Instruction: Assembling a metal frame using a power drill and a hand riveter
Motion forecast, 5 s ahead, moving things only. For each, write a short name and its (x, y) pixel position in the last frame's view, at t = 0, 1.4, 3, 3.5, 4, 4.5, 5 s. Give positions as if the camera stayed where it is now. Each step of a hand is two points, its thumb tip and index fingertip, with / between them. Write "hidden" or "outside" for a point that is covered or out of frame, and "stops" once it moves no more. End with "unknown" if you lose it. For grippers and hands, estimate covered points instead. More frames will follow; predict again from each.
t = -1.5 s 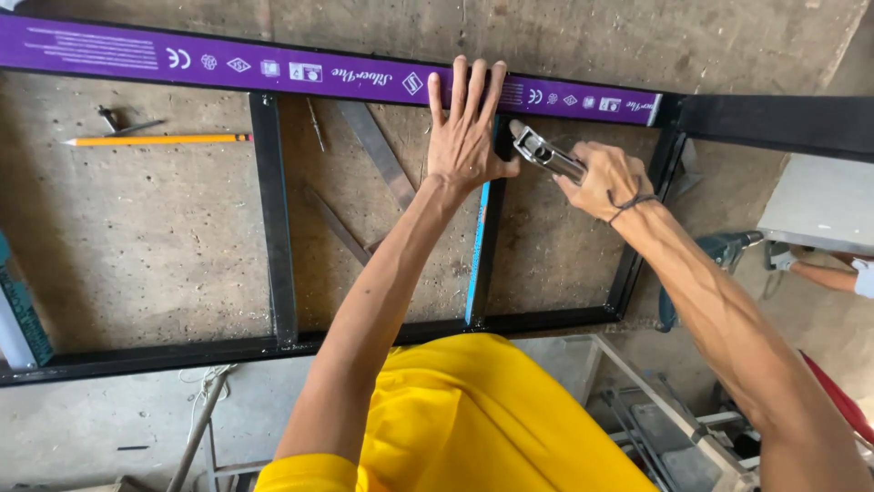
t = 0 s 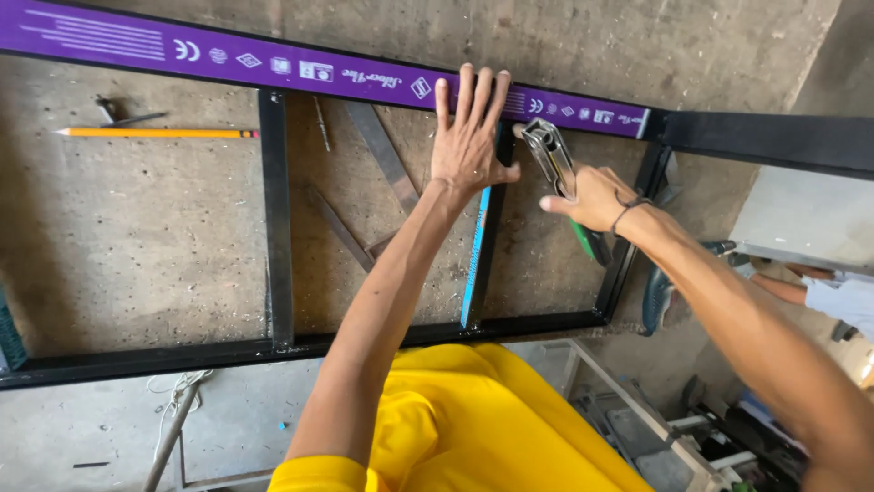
hand riveter with green and black grips: (565, 187) (561, 191) (537, 439) (602, 289) (576, 36) stops
left hand: (518, 169)/(503, 74) (515, 169)/(504, 73) (498, 228)/(465, 236) (496, 243)/(466, 232) (493, 259)/(472, 245) (497, 266)/(473, 256) (318, 278)/(263, 255)
right hand: (542, 204)/(567, 193) (536, 189)/(547, 211) (533, 445)/(531, 458) (597, 318)/(602, 312) (554, 46)/(556, 26) (514, 222)/(520, 199) (456, 265)/(482, 229)

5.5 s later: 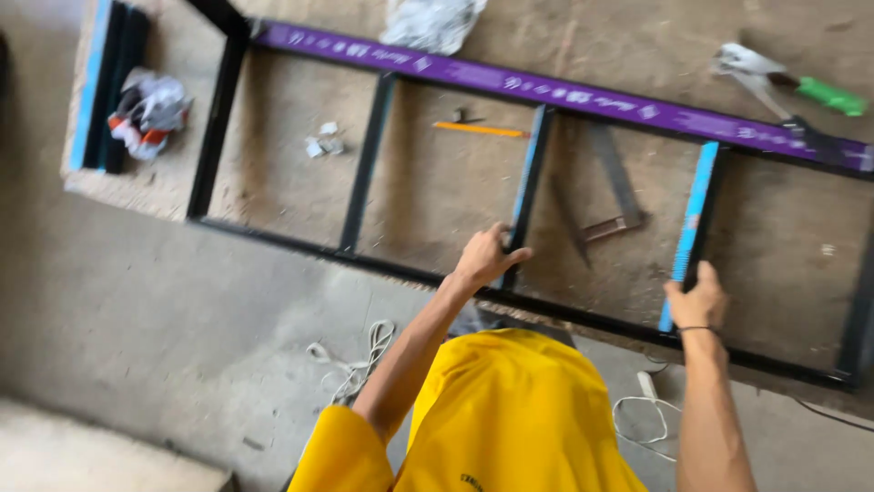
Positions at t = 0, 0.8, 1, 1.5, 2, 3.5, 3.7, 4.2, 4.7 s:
steel try square with brown handle: (620, 184) (620, 184) (620, 184) (625, 190) (617, 208) stops
loose steel drill bit: (577, 134) (577, 134) (577, 134) (570, 130) (569, 172) stops
left hand: (525, 253)/(506, 237) (371, 216)/(355, 194) (441, 185)/(444, 154) (579, 147)/(561, 150) (570, 191)/(559, 186) (529, 234)/(526, 192) (538, 214)/(531, 187) (567, 123)/(583, 67) (549, 110)/(567, 86)
right hand: (672, 282)/(696, 266) (669, 289)/(690, 285) (668, 288)/(688, 284) (602, 235)/(622, 212) (614, 249)/(631, 233) (686, 198)/(708, 169) (683, 202)/(696, 178) (706, 180)/(727, 157) (704, 180)/(736, 111)

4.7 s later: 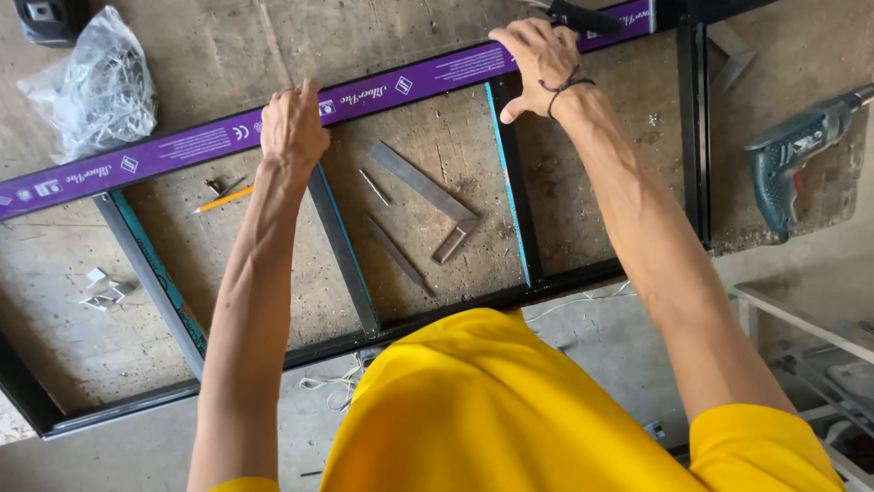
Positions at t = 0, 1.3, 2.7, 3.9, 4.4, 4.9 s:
teal corded power drill: (795, 146) (785, 142) (620, 123) (604, 129) (606, 92) (614, 87)
left hand: (311, 130)/(311, 95) (452, 94)/(431, 50) (503, 94)/(464, 50) (505, 105)/(462, 51) (506, 114)/(461, 54) (502, 116)/(461, 50)
right hand: (503, 126)/(494, 36) (742, 165)/(831, 122) (603, 130)/(611, 78) (579, 133)/(585, 72) (542, 98)/(539, 35) (534, 94)/(523, 30)

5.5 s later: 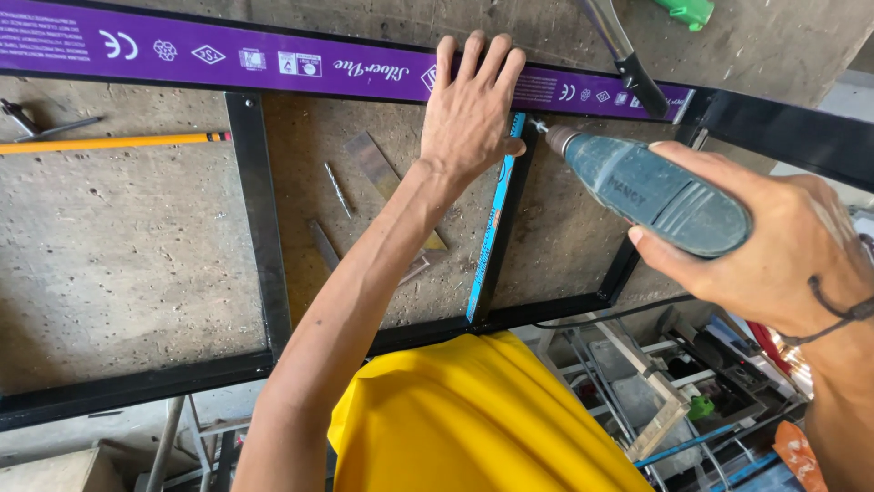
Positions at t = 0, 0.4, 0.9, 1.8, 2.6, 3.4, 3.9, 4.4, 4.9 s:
teal corded power drill: (653, 193) (642, 204) (625, 219) (623, 225) (622, 217) (624, 219) (711, 296) (604, 441) (557, 440)
left hand: (519, 151)/(515, 58) (517, 152)/(515, 58) (519, 151)/(515, 58) (519, 151)/(514, 57) (516, 150)/(511, 58) (519, 150)/(509, 60) (518, 148)/(509, 56) (521, 255)/(550, 147) (492, 295)/(527, 213)
right hand: (646, 236)/(657, 143) (643, 248)/(649, 150) (626, 262)/(632, 168) (626, 265)/(626, 174) (628, 258)/(621, 168) (634, 253)/(622, 174) (695, 340)/(728, 258) (594, 469)/(620, 424) (548, 466)/(572, 424)

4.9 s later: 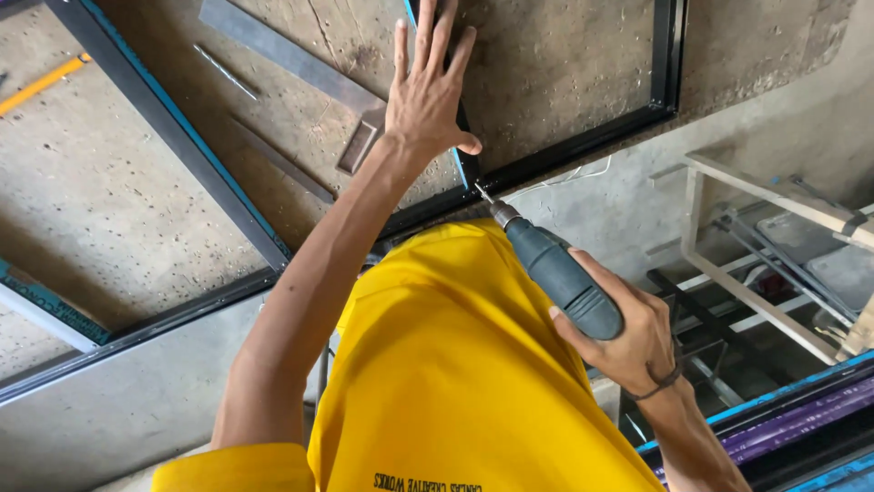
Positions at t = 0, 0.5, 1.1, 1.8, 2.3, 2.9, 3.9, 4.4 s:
teal corded power drill: (563, 277) (556, 274) (552, 273) (527, 271) (521, 271) (515, 272) (523, 260) (523, 268)
right hand: (558, 310)/(578, 253) (554, 308)/(569, 247) (549, 306)/(564, 245) (521, 305)/(539, 237) (512, 307)/(537, 241) (509, 314)/(525, 237) (535, 304)/(517, 224) (546, 320)/(516, 235)

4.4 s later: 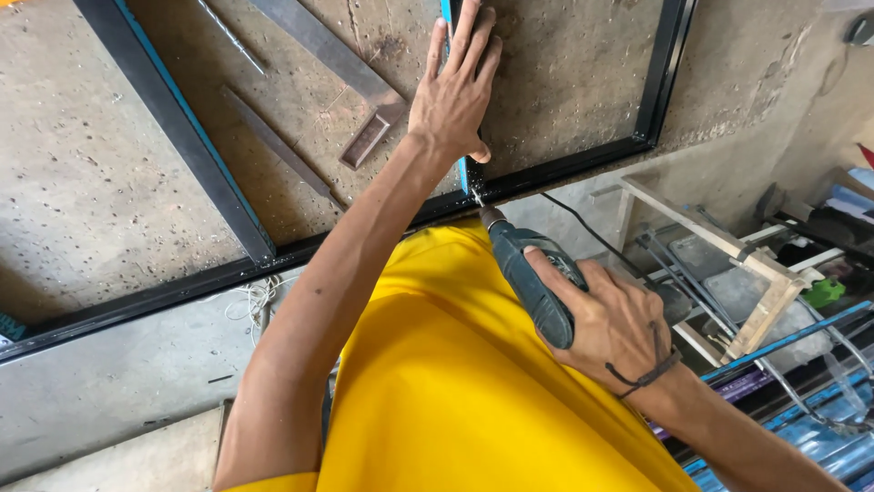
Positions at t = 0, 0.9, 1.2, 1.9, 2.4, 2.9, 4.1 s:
teal corded power drill: (533, 282) (550, 267) (551, 274) (555, 280) (561, 283) (411, 371) (279, 385)
left hand: (484, 164)/(496, 37) (484, 164)/(495, 36) (484, 163)/(496, 40) (484, 162)/(494, 35) (487, 163)/(501, 35) (284, 272)/(262, 196) (269, 272)/(244, 222)
right hand: (550, 333)/(530, 250) (575, 311)/(532, 241) (579, 309)/(528, 254) (582, 299)/(529, 260) (570, 323)/(559, 250) (418, 401)/(415, 340) (292, 423)/(280, 356)

